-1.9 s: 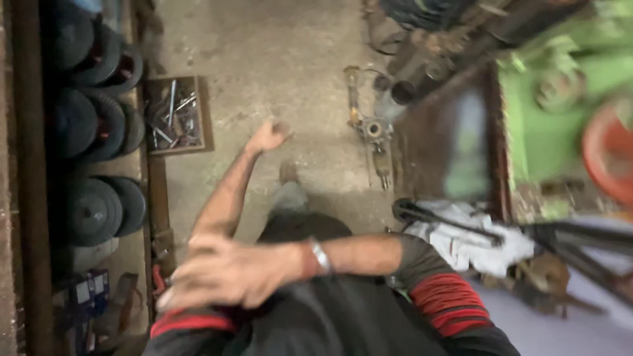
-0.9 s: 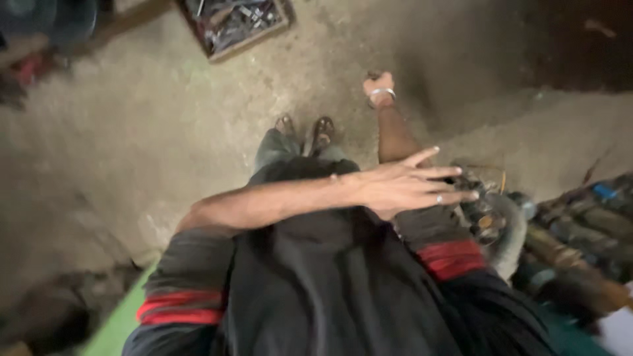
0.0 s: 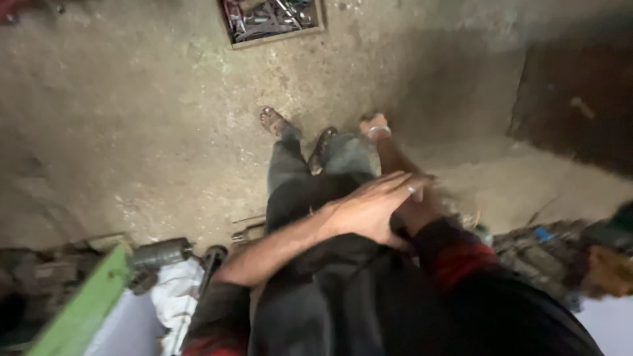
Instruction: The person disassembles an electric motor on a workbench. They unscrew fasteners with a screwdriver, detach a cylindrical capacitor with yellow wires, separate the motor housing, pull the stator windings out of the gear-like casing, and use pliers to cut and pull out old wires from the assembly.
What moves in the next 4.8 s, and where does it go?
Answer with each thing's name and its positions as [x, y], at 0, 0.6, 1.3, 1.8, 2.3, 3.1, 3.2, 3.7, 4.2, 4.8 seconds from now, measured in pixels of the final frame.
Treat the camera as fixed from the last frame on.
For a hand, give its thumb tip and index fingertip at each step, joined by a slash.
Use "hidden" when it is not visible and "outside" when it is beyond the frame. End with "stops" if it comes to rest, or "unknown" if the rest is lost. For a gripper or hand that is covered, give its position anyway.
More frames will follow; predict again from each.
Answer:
red-handled pliers: hidden hidden [235, 1] [242, 7] [265, 1] hidden hidden hidden hidden hidden
left hand: [410, 250]/[441, 187] [299, 128]/[290, 130] [296, 119]/[285, 117] [297, 114]/[290, 112] [303, 115]/[295, 112] [360, 139]/[351, 128] [397, 137]/[388, 119] [601, 198]/[594, 191] outside outside
right hand: [356, 116]/[363, 111] [269, 53]/[273, 44] [244, 15]/[248, 5] [240, 27]/[243, 12] [267, 3]/[270, 10] [445, 228]/[440, 240] [453, 242]/[445, 252] [533, 238]/[513, 242] [606, 259]/[582, 259] outside

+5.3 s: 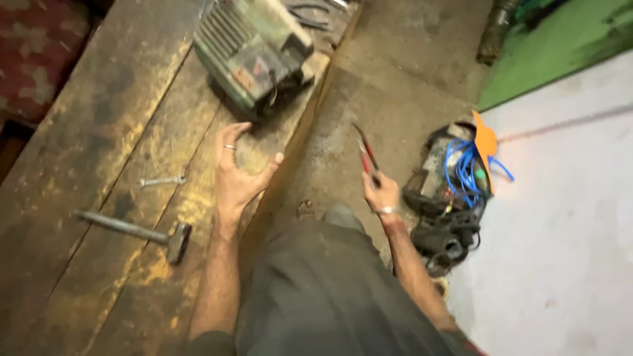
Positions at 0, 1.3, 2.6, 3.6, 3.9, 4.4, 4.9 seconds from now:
finned motor housing with stator windings: [253, 54] [262, 52] [210, 15] [225, 1] outside outside outside
red-handled pliers: [367, 158] outside outside outside outside outside outside
left hand: [278, 156]/[246, 128] [307, 104]/[267, 116] [214, 35]/[174, 24] [209, 35]/[195, 32] [255, 11]/[207, 2] [258, 18]/[230, 18] [234, 3]/[218, 12]
right hand: [361, 171]/[369, 174] [305, 90]/[292, 76] [252, 46]/[255, 15] outside outside [299, 44]/[293, 7] [308, 14]/outside

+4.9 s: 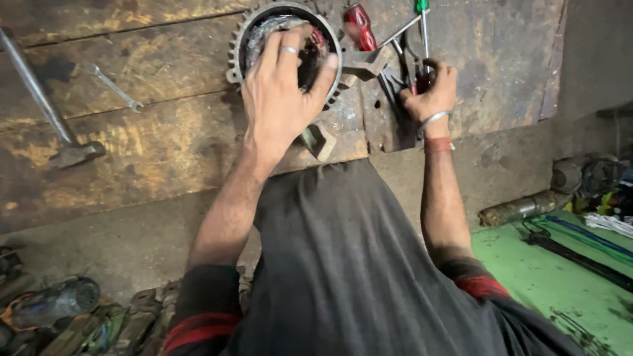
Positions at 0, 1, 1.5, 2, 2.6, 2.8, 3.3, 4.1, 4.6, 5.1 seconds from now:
finned motor housing with stator windings: [287, 59] [292, 64] [288, 61] [287, 58] [286, 60] [285, 63] [286, 62] [305, 64] [297, 61] [293, 53]
red-handled screwdriver: [362, 32] [391, 62] [552, 113] [497, 82] [425, 127] [446, 114] [470, 30] [401, 141] [388, 143] [369, 142]
left hand: [328, 64]/[307, 49] [270, 51]/[267, 42] [330, 90]/[311, 68] [310, 74]/[306, 74] [332, 97]/[309, 81] [328, 96]/[306, 86] [319, 90]/[308, 83] [327, 96]/[310, 94] [315, 85]/[296, 90] [322, 76]/[298, 69]
right hand: [406, 87]/[428, 60] [391, 82]/[390, 82] outside/[610, 161] outside/[552, 90] [512, 190]/[477, 176] [546, 163]/[502, 154] [558, 77]/[508, 73] [420, 194]/[423, 165] [389, 179]/[394, 145] [364, 159]/[373, 147]

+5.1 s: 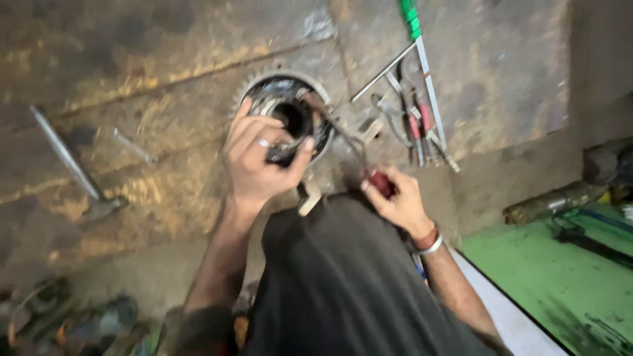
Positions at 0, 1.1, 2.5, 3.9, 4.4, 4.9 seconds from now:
red-handled screwdriver: [370, 174] [426, 173] [376, 156] stops
left hand: [310, 136]/[288, 132] [276, 95]/[254, 68] [237, 96]/[215, 76] [258, 156]/[249, 145] [287, 180]/[275, 133] [265, 153]/[261, 141]
right hand: [368, 187]/[376, 175] [396, 172]/[399, 178] [342, 121]/[333, 121] [334, 144]/[319, 133] [305, 121]/[302, 106] [291, 86]/[293, 69]

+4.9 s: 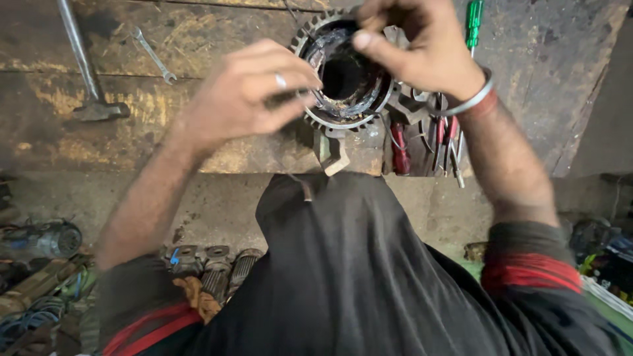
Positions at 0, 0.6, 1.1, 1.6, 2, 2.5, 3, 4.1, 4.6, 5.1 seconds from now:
red-handled pliers: [446, 127] [446, 127] [446, 127] [446, 127] [446, 127] [446, 127] [446, 127] [446, 127] [446, 127] [455, 117]
dark sleeved lead wire: hidden hidden hidden hidden hidden hidden hidden [352, 40] [326, 55] [318, 52]
left hand: [311, 100]/[312, 86] [312, 118]/[316, 96] [313, 114]/[318, 103] [279, 136]/[277, 126] [269, 112]/[274, 96] [302, 87]/[304, 78] [281, 81]/[295, 75] [342, 45]/[356, 18] [287, 83]/[269, 33] [282, 79]/[258, 49]
right hand: [361, 40]/[368, 24] [448, 152]/[453, 153] [417, 145]/[421, 145] [421, 139]/[424, 138] [420, 157]/[433, 150] [334, 116]/[334, 104] [335, 120]/[336, 106] [381, 84]/[391, 58] [416, 91]/[427, 81] [436, 149]/[446, 140]

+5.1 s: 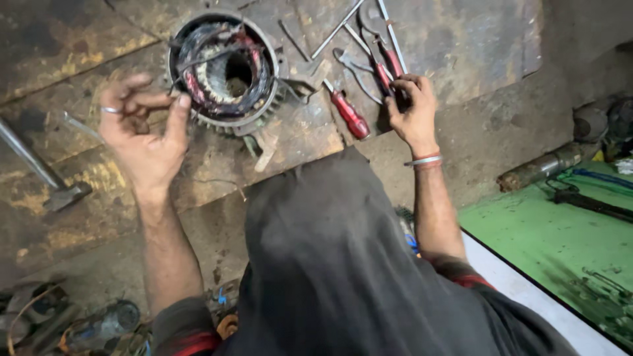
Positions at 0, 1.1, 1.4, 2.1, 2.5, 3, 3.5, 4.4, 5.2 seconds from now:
red-handled pliers: [386, 59] [381, 44] [381, 44] [381, 44] [381, 44] [381, 44] [381, 44] hidden hidden
bare steel cutting pliers: [357, 71] [370, 78] [371, 107] [197, 143] [212, 138] [267, 151] [317, 87] [302, 63] [295, 54]
dark sleeved lead wire: [206, 59] [211, 57] [209, 50] [215, 51] [226, 62] [183, 60] [270, 19] hidden hidden
left hand: [183, 100]/[144, 83] [189, 94]/[177, 78] [189, 90]/[183, 77] [189, 94]/[182, 84] [189, 100]/[183, 92] [150, 93]/[132, 89] [284, 3]/outside [269, 39]/[265, 18] [262, 21]/[259, 17]
right hand: [393, 99]/[396, 86] [377, 83]/[385, 69] [400, 134]/[387, 129] [265, 118]/[254, 136] [252, 136]/[255, 146] [312, 171]/[279, 164] [363, 108]/[348, 76] [358, 65]/[333, 49] [346, 53]/[339, 40]

